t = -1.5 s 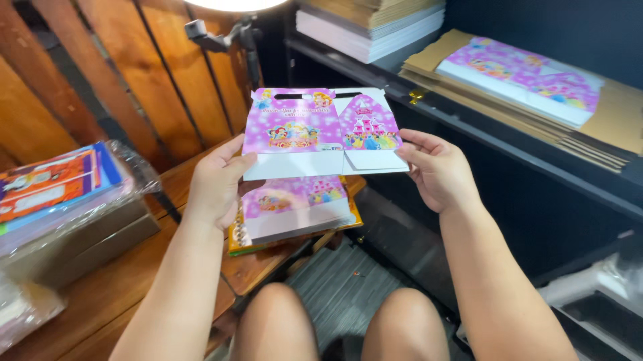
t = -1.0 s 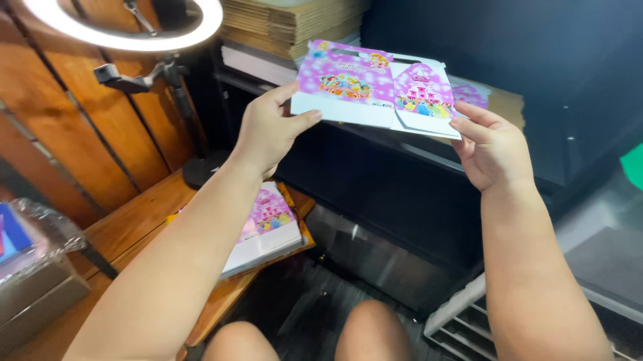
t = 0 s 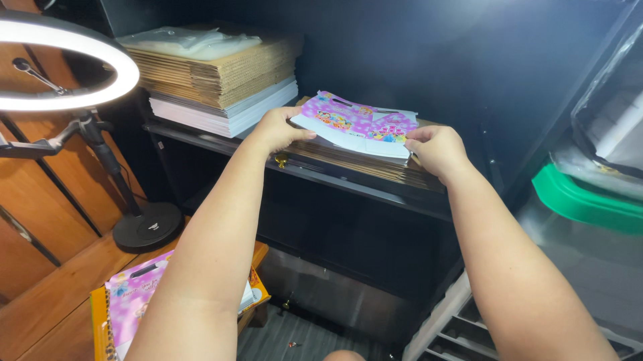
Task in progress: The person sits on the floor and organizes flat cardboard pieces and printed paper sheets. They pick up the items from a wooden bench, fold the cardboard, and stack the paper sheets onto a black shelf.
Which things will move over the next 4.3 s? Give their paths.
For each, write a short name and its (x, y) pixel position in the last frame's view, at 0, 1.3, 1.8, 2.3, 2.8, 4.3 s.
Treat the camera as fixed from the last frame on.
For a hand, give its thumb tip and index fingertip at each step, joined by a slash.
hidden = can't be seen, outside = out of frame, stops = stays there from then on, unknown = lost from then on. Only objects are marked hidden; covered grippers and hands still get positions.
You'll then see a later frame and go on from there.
flat pink princess-print gift box: (357, 124) (355, 130) (348, 135) stops
flat pink princess-print gift box: (151, 296) (151, 296) (151, 296) (151, 296) (124, 326) (120, 326)
left hand: (322, 140)/(305, 111) (308, 143)/(292, 121) (187, 291)/(182, 280) (126, 339)/(106, 331) (134, 340)/(97, 327) (106, 341)/(104, 325)
right hand: (410, 144)/(410, 137) (384, 160)/(405, 139) (289, 238)/(289, 224) (233, 284)/(240, 267) (215, 296)/(236, 266) (216, 295)/(237, 275)

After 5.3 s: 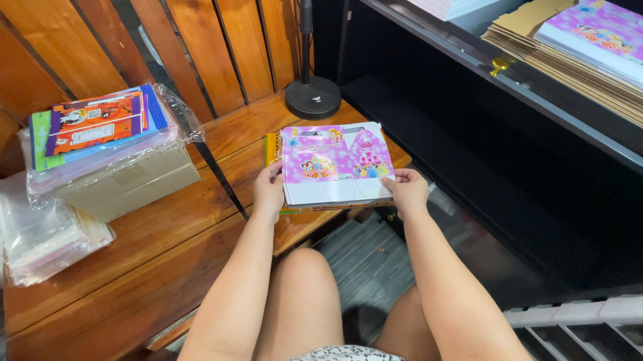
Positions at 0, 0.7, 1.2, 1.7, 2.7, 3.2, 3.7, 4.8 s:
flat pink princess-print gift box: (337, 163) (346, 161) (341, 156) (364, 121) outside (639, 31) (624, 45) (609, 38)
left hand: (284, 176)/(284, 163) (286, 175)/(284, 165) (289, 171)/(286, 162) (303, 152)/(288, 124) (592, 5)/outside (578, 19)/(562, 1) (562, 35)/(552, 19) (561, 34)/(553, 9)
right hand: (382, 177)/(393, 172) (395, 180)/(399, 170) (391, 174)/(395, 165) (432, 151)/(438, 137) outside outside outside outside

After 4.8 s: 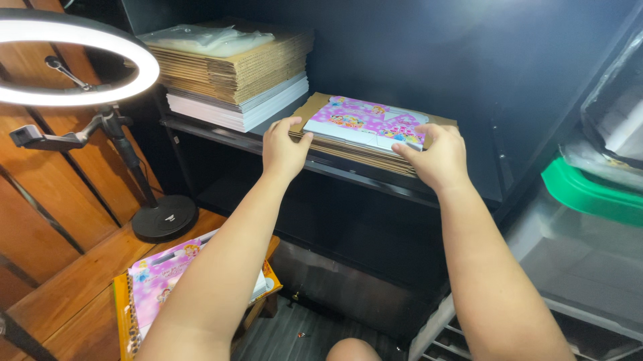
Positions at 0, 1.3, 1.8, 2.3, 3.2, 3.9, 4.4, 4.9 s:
flat pink princess-print gift box: (173, 279) (173, 279) (162, 294) (158, 294) (176, 286) (175, 279) (184, 242) (319, 130)
left hand: (310, 135)/(299, 121) (133, 319)/(128, 307) (126, 322)/(125, 308) (123, 325)/(124, 308) (131, 323)/(133, 307) (131, 315)/(129, 306) (143, 277)/(128, 257) (258, 152)/(242, 128)
right hand: (395, 146)/(417, 128) (239, 278)/(255, 258) (238, 282)/(253, 260) (236, 282)/(251, 263) (253, 273)/(254, 261) (252, 269)/(253, 258) (279, 240)/(278, 227) (400, 163)/(402, 149)

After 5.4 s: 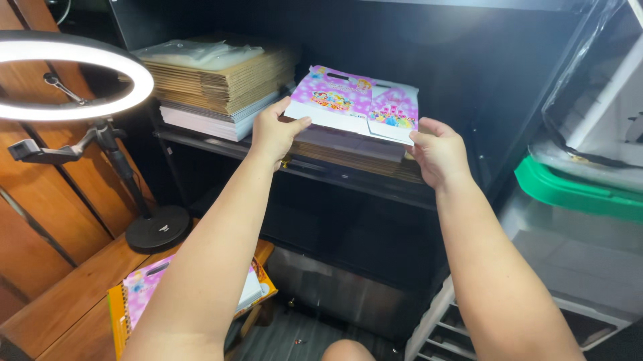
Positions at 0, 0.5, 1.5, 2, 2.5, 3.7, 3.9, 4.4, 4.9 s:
flat pink princess-print gift box: (354, 103) (355, 119) (353, 127) (353, 130) (344, 133) stops
left hand: (310, 118)/(287, 98) (316, 133)/(299, 112) (316, 141)/(300, 126) (315, 140)/(299, 127) (305, 142)/(289, 124) (138, 326)/(126, 317) (138, 331)/(114, 322) (140, 331)/(114, 323) (114, 328)/(117, 324)
right hand: (406, 132)/(419, 119) (407, 136)/(405, 129) (401, 142)/(403, 146) (388, 158)/(402, 149) (393, 152)/(407, 140) (234, 285)/(245, 266) (231, 289)/(245, 268) (231, 290)/(243, 270) (225, 291)/(239, 271)

